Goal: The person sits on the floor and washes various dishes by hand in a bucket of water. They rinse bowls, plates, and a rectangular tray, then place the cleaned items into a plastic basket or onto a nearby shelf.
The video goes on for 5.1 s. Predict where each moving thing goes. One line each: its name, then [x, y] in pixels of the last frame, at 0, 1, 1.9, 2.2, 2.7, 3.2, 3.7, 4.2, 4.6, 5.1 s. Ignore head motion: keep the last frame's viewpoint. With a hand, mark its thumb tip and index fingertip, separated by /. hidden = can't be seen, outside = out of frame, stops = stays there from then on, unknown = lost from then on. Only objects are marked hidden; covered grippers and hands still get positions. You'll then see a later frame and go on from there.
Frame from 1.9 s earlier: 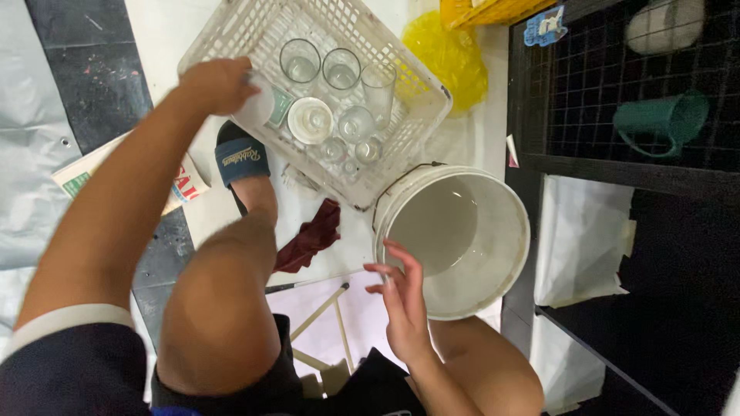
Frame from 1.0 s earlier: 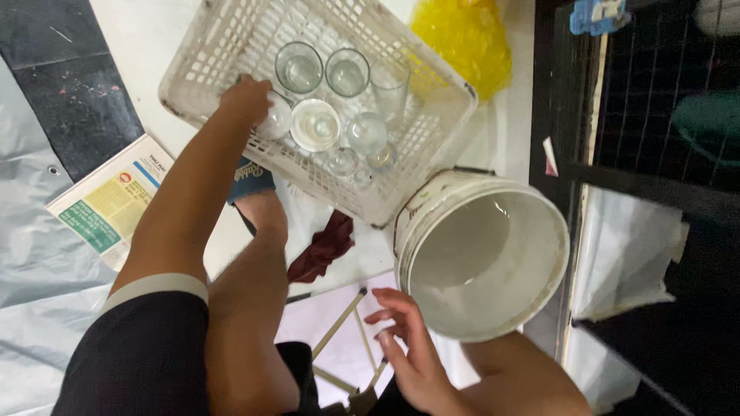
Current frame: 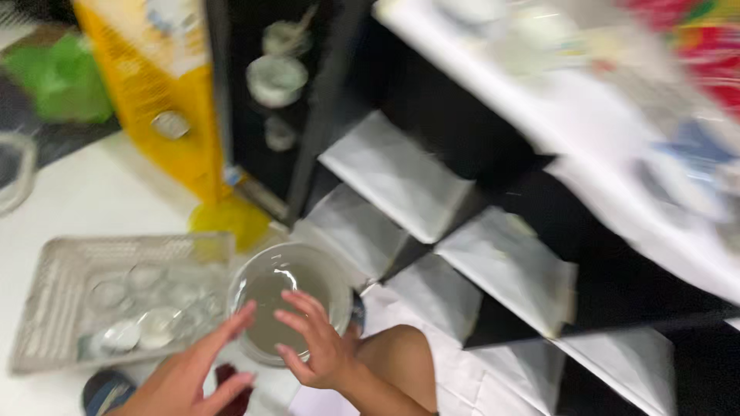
blue-rimmed white saucer: [684, 185] [684, 185] [498, 223] [352, 274] [360, 245] [356, 258] [342, 264] [354, 249] [358, 255] [348, 257]
left hand: [252, 372]/[256, 299] [410, 398]/[431, 384] [434, 387]/[439, 373] [370, 321]/[368, 332] [364, 294]/[348, 279] [346, 310]/[343, 311] [349, 313]/[348, 310] [345, 278]/[335, 265] [370, 266]/[363, 256] [361, 270]/[352, 260]
right hand: [288, 344]/[287, 308] outside outside [426, 408]/[434, 409] [369, 260]/[362, 248] [359, 257]/[363, 248] [345, 258]/[345, 254] [366, 254]/[364, 245] [374, 252]/[371, 250] [369, 255]/[366, 255]

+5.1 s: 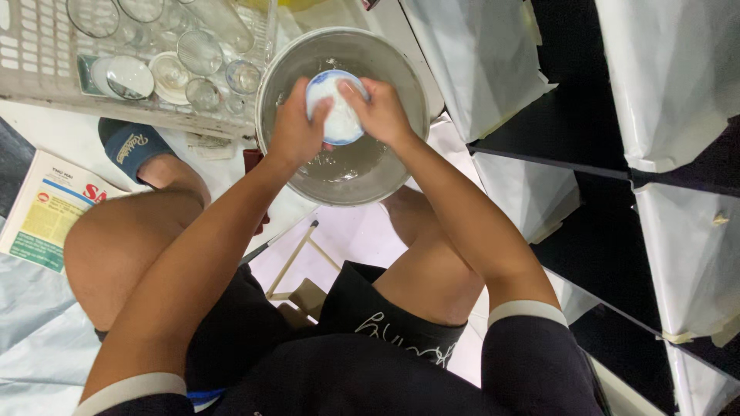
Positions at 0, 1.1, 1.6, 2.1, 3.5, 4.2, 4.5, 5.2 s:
blue-rimmed white saucer: [336, 107] [318, 88] [322, 112] [365, 123] [356, 112] [374, 87] [350, 104] [350, 106]
left hand: [329, 107]/[320, 93] [308, 152]/[308, 149] [292, 118]/[293, 119] [353, 132]/[339, 100] [342, 115]/[333, 92] [321, 124]/[316, 132] [316, 122]/[318, 119] [340, 126]/[322, 100]
right hand: [344, 90]/[342, 92] [328, 77]/[326, 67] [331, 102]/[332, 102] [378, 111]/[374, 110] [366, 102]/[356, 87] [379, 80]/[373, 68] [360, 90]/[358, 80] [365, 96]/[361, 90]

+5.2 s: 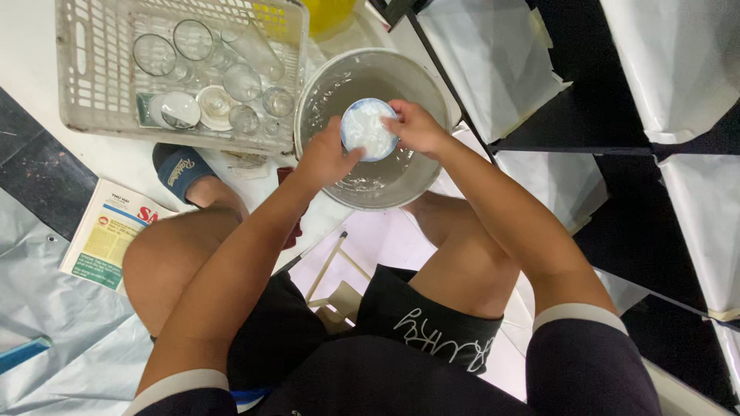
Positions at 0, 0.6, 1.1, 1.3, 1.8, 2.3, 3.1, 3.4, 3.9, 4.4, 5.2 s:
left hand: [359, 148]/[343, 126] [368, 147]/[351, 113] [368, 146]/[353, 115] [359, 130]/[351, 115] [350, 166]/[344, 129] [340, 160]/[341, 155] [351, 134]/[334, 113] [358, 140]/[350, 126] [363, 144]/[353, 126] [363, 142]/[355, 124] [345, 172]/[342, 132]
right hand: [383, 121]/[379, 115] [378, 134]/[372, 120] [370, 132]/[369, 120] [373, 117]/[372, 124] [380, 132]/[362, 118] [388, 117]/[385, 107] [376, 120]/[372, 112] [374, 139]/[374, 131] [376, 133]/[377, 130] [371, 129]/[368, 122] [391, 119]/[377, 107]

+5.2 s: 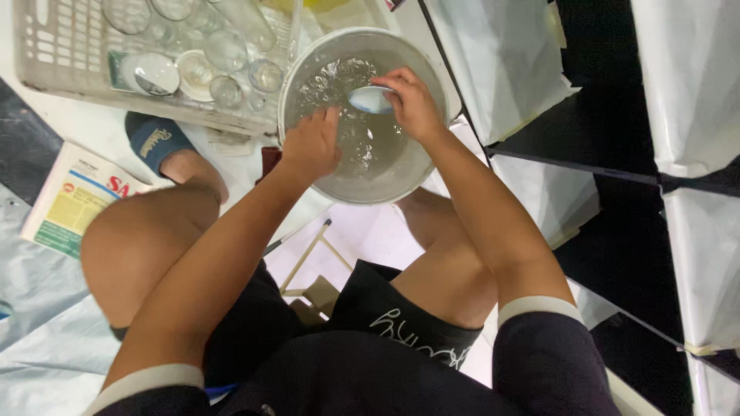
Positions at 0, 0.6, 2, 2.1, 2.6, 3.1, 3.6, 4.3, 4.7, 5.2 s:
blue-rimmed white saucer: [372, 99] [349, 126] [362, 113] [361, 111] [375, 99] [363, 89] [345, 58] [242, 9] outside outside
left hand: [336, 150]/[334, 105] [332, 132]/[325, 106] [353, 126]/[341, 92] [353, 121]/[340, 94] [354, 140]/[340, 82] [328, 129]/[312, 66] [335, 115]/[313, 76] [259, 24]/[259, 35] [138, 2]/[152, 26] [175, 28]/[179, 43]
right hand: [388, 94]/[373, 79] [357, 117]/[351, 111] [366, 118]/[358, 98] [354, 106]/[356, 94] [388, 96]/[370, 75] [381, 84]/[368, 64] [376, 47]/[375, 26] [357, 79]/[369, 30] [330, 102]/[325, 54] [289, 152]/[267, 125]

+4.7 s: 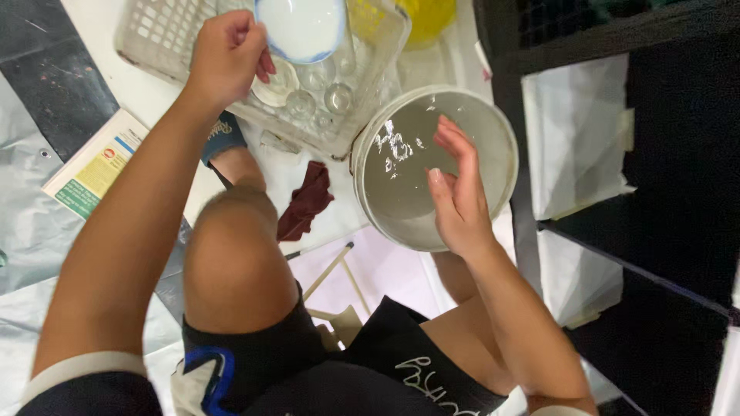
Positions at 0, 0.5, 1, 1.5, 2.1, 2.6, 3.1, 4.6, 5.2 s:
blue-rimmed white saucer: [301, 20] [295, 37] [297, 83] stops
white bowl with colorful pattern: hidden hidden hidden hidden outside outside hidden [386, 160] [392, 163]
left hand: [264, 25]/[268, 47] [269, 42]/[267, 56] [262, 54]/[253, 64] [409, 177]/[412, 176] [420, 270]/[440, 240] [485, 414]/[534, 365] [478, 296]/[508, 271] [360, 177]/[353, 174] [378, 176]/[377, 168]
right hand: [434, 172]/[443, 129] [373, 203]/[358, 171] [398, 184]/[387, 156] [445, 181]/[436, 172] [549, 290]/[582, 253] unknown

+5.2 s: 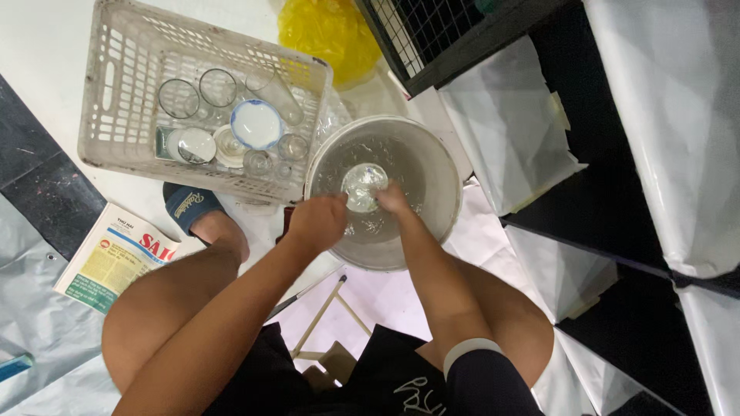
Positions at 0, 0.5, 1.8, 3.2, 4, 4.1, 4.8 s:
white bowl with colorful pattern: [364, 187] [367, 188] [379, 187] [400, 201] [388, 192] [392, 190] [392, 146]
left hand: [341, 210]/[340, 202] [356, 205]/[343, 182] [354, 224]/[355, 175] [380, 210]/[381, 177] [368, 190]/[367, 181] [366, 197]/[372, 173] [352, 198]/[356, 179]
right hand: [374, 188]/[372, 179] [373, 191]/[371, 180] [406, 196]/[386, 173] [414, 203]/[408, 191] [401, 187]/[398, 181] [407, 186]/[398, 167] [411, 148]/[405, 132]

